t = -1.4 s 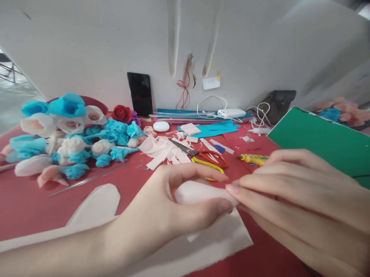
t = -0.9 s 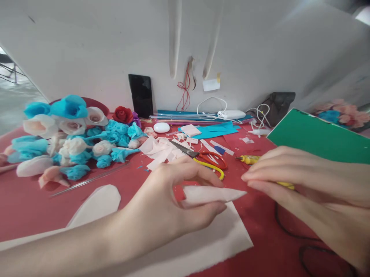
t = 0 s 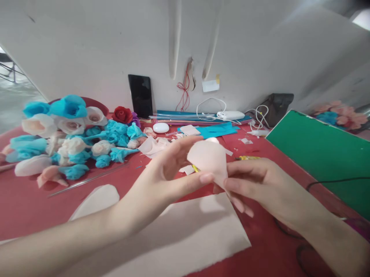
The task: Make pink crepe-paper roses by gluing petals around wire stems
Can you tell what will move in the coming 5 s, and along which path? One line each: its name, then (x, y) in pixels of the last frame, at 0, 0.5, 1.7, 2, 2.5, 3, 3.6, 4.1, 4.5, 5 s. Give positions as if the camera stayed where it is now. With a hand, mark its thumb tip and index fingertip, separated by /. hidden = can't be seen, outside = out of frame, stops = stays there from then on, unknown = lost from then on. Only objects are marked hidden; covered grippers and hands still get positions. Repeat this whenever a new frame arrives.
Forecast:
pink crepe-paper rose on wire stem: (210, 159) (204, 159) (201, 155) (198, 151) (187, 144) (203, 150) (202, 162) (210, 156) (209, 165) (211, 171)
left hand: (218, 178)/(213, 150) (218, 180)/(216, 197) (212, 179)/(213, 190) (211, 175)/(207, 184) (196, 153)/(196, 148) (205, 166)/(209, 161) (212, 171)/(212, 184) (198, 169)/(206, 161) (203, 175)/(202, 175) (205, 180)/(209, 186)
right hand: (217, 184)/(221, 198) (218, 176)/(217, 208) (204, 194)/(209, 218) (203, 205)/(211, 226) (216, 170)/(229, 178) (205, 176)/(203, 189) (203, 189)/(200, 189) (212, 173)/(203, 179) (207, 180)/(205, 190) (208, 183)/(209, 201)

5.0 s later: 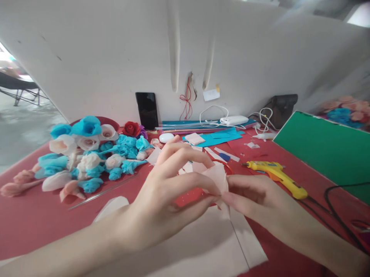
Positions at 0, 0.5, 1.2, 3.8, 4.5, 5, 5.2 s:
pink crepe-paper rose on wire stem: (217, 180) (219, 184) (221, 190) (225, 199) (226, 200) (226, 192) (225, 188)
left hand: (212, 190)/(216, 196) (207, 189)/(208, 194) (204, 188)/(206, 200) (225, 210)/(219, 218) (226, 205)/(215, 213) unknown
right hand: (215, 192)/(218, 211) (218, 194)/(221, 215) (218, 199)/(215, 222) (226, 206)/(226, 202) (217, 218)/(221, 210) (216, 208)/(224, 220) (219, 203)/(219, 212)

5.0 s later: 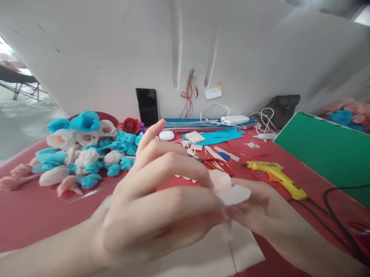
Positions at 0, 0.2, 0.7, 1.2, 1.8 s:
right hand: (215, 207)/(223, 219) (219, 202)/(218, 211) (218, 205)/(202, 200) (217, 206)/(206, 209) (217, 203)/(199, 189)

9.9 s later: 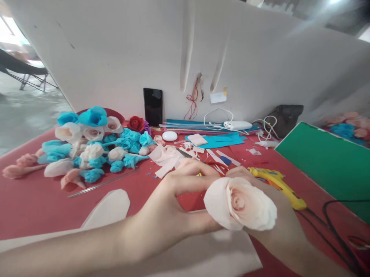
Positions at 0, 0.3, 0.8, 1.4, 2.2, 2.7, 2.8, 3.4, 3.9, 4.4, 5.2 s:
pink crepe-paper rose on wire stem: (240, 204) (242, 184) (240, 190) (247, 198) (235, 220) (228, 192) (224, 187) (220, 177) (211, 180) (185, 214) (184, 219)
pink crepe-paper petal: (109, 209) (109, 209) (109, 209) (109, 209) (109, 209) (109, 209) (109, 209) (109, 209) (109, 209) (105, 221) (104, 223)
left hand: (236, 222)/(232, 211) (221, 193)/(218, 180) (221, 182)/(224, 185) (230, 196)/(229, 206) (231, 194)/(226, 212) (207, 179)/(219, 178) (217, 195)/(222, 185) (220, 189)/(218, 186) (122, 194)/(137, 194) (106, 210)/(123, 196) (104, 210)/(111, 213)
right hand: (220, 205)/(223, 195) (223, 192)/(230, 189) (225, 190)/(234, 189) (237, 187)/(235, 187) (230, 190)/(231, 188) (218, 189)/(220, 183) (216, 192)/(218, 186) (217, 186)/(217, 182) (215, 199)/(210, 207) (189, 238)/(185, 240) (189, 244)/(187, 248)

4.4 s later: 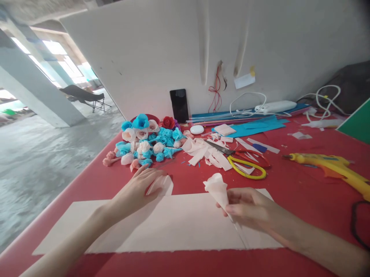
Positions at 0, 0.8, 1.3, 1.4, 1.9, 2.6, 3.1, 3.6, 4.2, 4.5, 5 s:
pink crepe-paper rose on wire stem: (217, 190) (217, 194) (218, 194) (219, 193) (236, 185) (325, 188) (321, 182) (311, 187) (285, 178) (264, 167) (253, 148)
pink crepe-paper petal: (162, 187) (161, 188) (153, 182) (152, 181) (151, 182) hidden hidden hidden (281, 136) (271, 132) (285, 121)
left hand: (159, 186)/(168, 177) (158, 185)/(162, 187) (153, 183)/(151, 184) (150, 177)/(147, 179) (153, 171)/(148, 177) (307, 168)/(348, 130) unknown
right hand: (223, 206)/(220, 210) (223, 211)/(223, 217) (224, 214)/(222, 215) (224, 212)/(221, 213) (232, 203)/(231, 197) (284, 187)/(274, 172) (280, 183)/(266, 174) (277, 177)/(258, 175) (264, 176)/(283, 187) (257, 177)/(270, 176) (265, 169)/(258, 166)

